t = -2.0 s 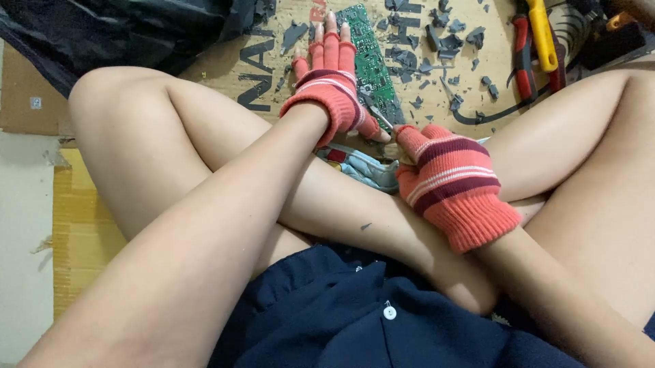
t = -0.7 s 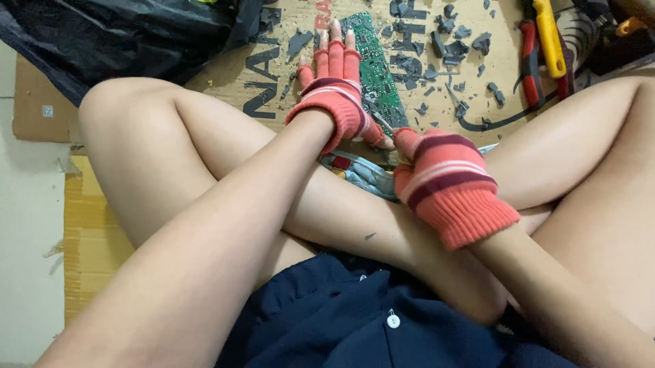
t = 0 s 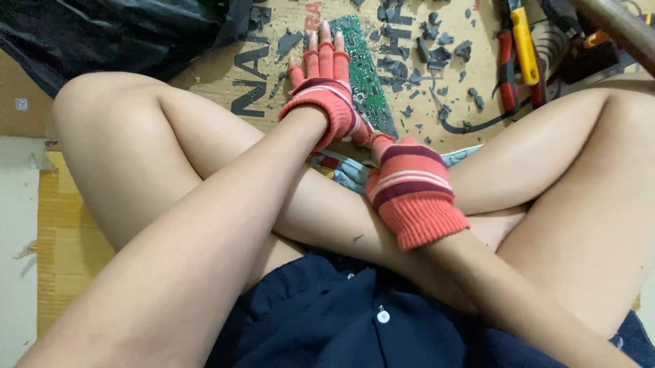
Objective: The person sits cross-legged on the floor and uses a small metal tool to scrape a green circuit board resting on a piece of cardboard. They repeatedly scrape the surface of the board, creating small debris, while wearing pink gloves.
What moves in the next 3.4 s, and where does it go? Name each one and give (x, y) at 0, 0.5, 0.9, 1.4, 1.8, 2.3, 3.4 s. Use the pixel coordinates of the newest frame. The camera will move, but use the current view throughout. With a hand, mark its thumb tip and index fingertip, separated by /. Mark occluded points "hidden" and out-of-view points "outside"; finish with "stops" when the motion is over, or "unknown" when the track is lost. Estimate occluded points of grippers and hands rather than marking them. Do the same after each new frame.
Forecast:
small flathead screwdriver: (369, 128) (369, 128) (375, 133) (376, 130) (369, 132) (366, 128) (393, 125)
left hand: (381, 128)/(337, 35) (375, 130)/(339, 37) (369, 138)/(339, 39) (366, 135)/(340, 35) (368, 134)/(338, 36) (369, 139)/(336, 40) (381, 142)/(337, 35)
right hand: (378, 185)/(377, 166) (384, 183)/(383, 162) (389, 177)/(387, 154) (383, 171)/(380, 146) (353, 154)/(377, 153) (365, 149)/(378, 139) (403, 138)/(416, 148)

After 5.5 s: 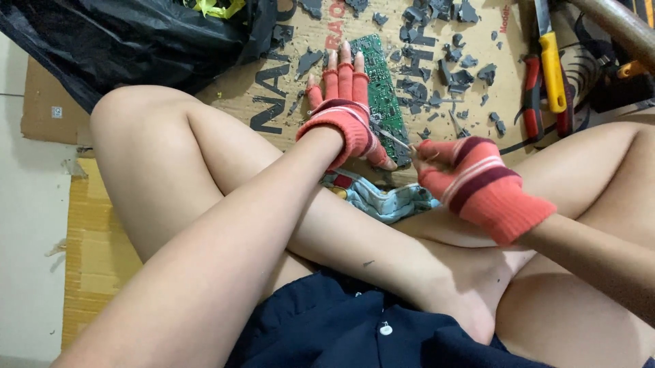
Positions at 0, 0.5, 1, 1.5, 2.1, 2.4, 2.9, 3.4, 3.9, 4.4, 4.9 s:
small flathead screwdriver: (403, 145) (394, 143) (390, 147) (392, 142) (389, 135) (394, 147) (398, 142) (426, 158) (420, 154) (411, 167) (414, 165)
left hand: (393, 156)/(358, 55) (380, 108)/(358, 58) (395, 157)/(357, 56) (394, 135)/(359, 56) (387, 125)/(360, 53) (397, 159)/(360, 55) (374, 101)/(360, 55) (401, 165)/(360, 53) stops
right hand: (422, 151)/(418, 146) (416, 181)/(404, 152) (410, 175)/(398, 153) (398, 173)/(396, 152) (395, 158)/(393, 149) (406, 157)/(402, 150) (405, 168)/(402, 149) (440, 177)/(433, 176) (429, 182)/(424, 181) (417, 197)/(417, 177) (419, 189)/(416, 184)

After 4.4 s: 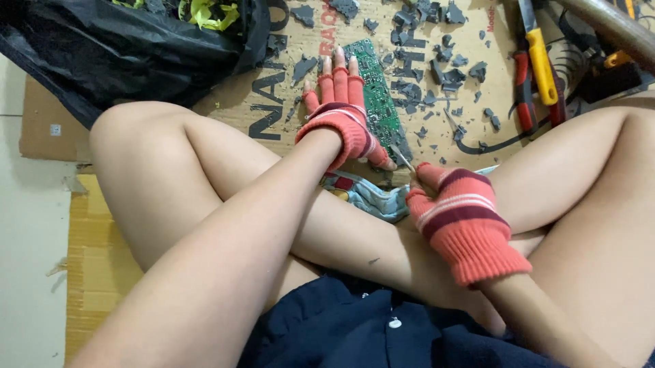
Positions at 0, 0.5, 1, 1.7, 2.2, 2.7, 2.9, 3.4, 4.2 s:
small flathead screwdriver: (408, 166) (411, 164) (412, 163) (412, 159) (404, 151) (417, 161) (415, 159) (415, 154) (456, 119)
left hand: (393, 164)/(349, 60) (396, 167)/(350, 59) (393, 167)/(351, 60) (395, 164)/(350, 59) (393, 161)/(351, 56) (398, 163)/(349, 57) (397, 165)/(350, 58) (397, 164)/(350, 58) (400, 164)/(370, 62)
right hand: (416, 194)/(415, 176) (418, 186)/(415, 183) (418, 183)/(417, 172) (417, 171)/(420, 166) (409, 164)/(414, 157) (430, 183)/(428, 168) (427, 181)/(424, 167) (422, 172)/(421, 160) (459, 145)/(463, 137)

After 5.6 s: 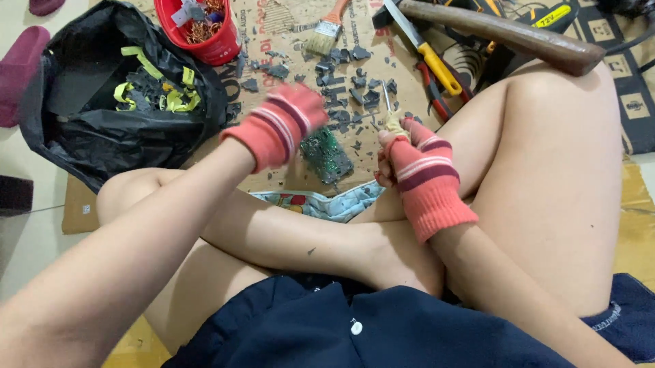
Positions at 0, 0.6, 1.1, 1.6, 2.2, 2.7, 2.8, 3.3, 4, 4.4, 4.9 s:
green circuit board: (319, 148) (307, 128) (287, 122) (285, 117) (281, 115) (281, 112) (280, 111) (283, 111) (286, 112) stops
small flathead screwdriver: (390, 112) (384, 116) (337, 145) (329, 144) (336, 140) (330, 141) (329, 140) (331, 138) (308, 114) (328, 135) (323, 140)
left hand: (290, 133)/(311, 120) (285, 143)/(307, 114) (324, 148)/(257, 94) (327, 149)/(264, 89) (331, 149)/(262, 86) (331, 148)/(263, 87) (330, 148)/(261, 86) (330, 148)/(263, 86) (314, 133)/(264, 89) (318, 142)/(263, 91) (277, 116)/(265, 91)
right hand: (383, 136)/(392, 122) (381, 134)/(379, 126) (345, 159)/(347, 150) (334, 158)/(338, 158) (340, 155)/(345, 158) (340, 158)/(346, 159) (338, 155)/(343, 153) (337, 159)/(339, 155) (316, 121)/(324, 132) (343, 156)/(346, 157) (326, 159)/(328, 158)

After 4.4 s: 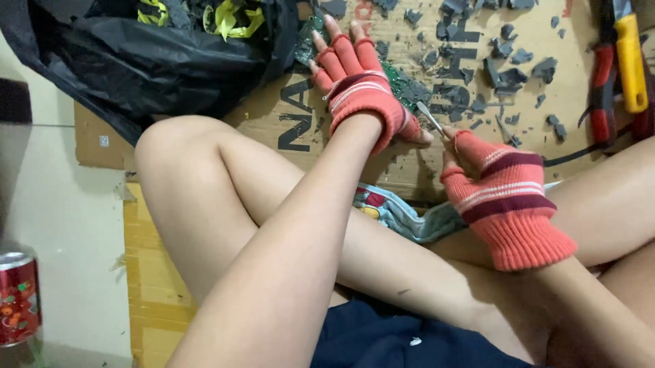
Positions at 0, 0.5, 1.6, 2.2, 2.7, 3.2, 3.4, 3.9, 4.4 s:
small flathead screwdriver: (439, 128) (424, 128) (418, 100) (435, 129) (433, 125) (431, 124) (432, 123) (425, 124) (423, 121)
left hand: (407, 117)/(351, 24) (360, 66)/(352, 22) (415, 132)/(353, 26) (428, 138)/(356, 23) (429, 136)/(355, 21) (430, 136)/(355, 20) (429, 134)/(356, 20) (420, 133)/(356, 26) (423, 128)/(360, 28)
right hand: (453, 165)/(456, 167) (424, 158)/(422, 152) (426, 142)/(424, 106) (450, 160)/(438, 144) (448, 155)/(436, 149) (449, 158)/(437, 131) (449, 157)/(435, 132) (441, 167)/(433, 145) (437, 156)/(431, 130)

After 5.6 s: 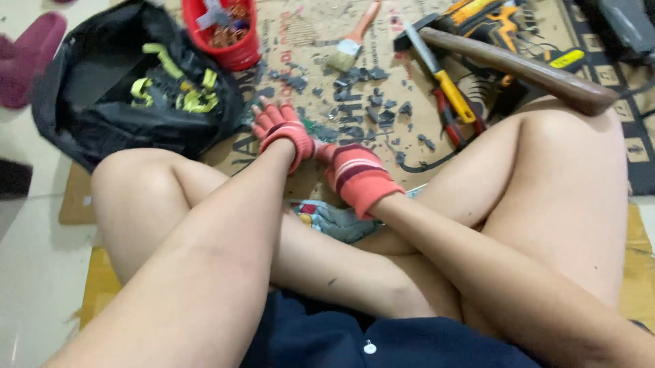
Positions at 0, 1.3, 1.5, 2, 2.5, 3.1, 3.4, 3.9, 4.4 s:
green circuit board: (297, 123) (283, 126) stops
small flathead screwdriver: (319, 146) (339, 156) (343, 156) (340, 156) (342, 155) (344, 144) (345, 151) (347, 147) (342, 143)
left hand: (294, 122)/(283, 108) (333, 152)/(294, 107) (337, 151)/(293, 103) (338, 153)/(293, 104) (339, 150)/(299, 109) (339, 153)/(294, 108) (340, 151)/(295, 106) (339, 149)/(291, 103) (337, 151)/(289, 104)
right hand: (320, 167)/(327, 162) (344, 178)/(364, 161) (349, 165)/(367, 156) (348, 158)/(363, 177) (346, 162)/(357, 179) (347, 159)/(358, 151) (349, 160)/(350, 149) (366, 163)/(355, 146) (359, 159)/(349, 148)

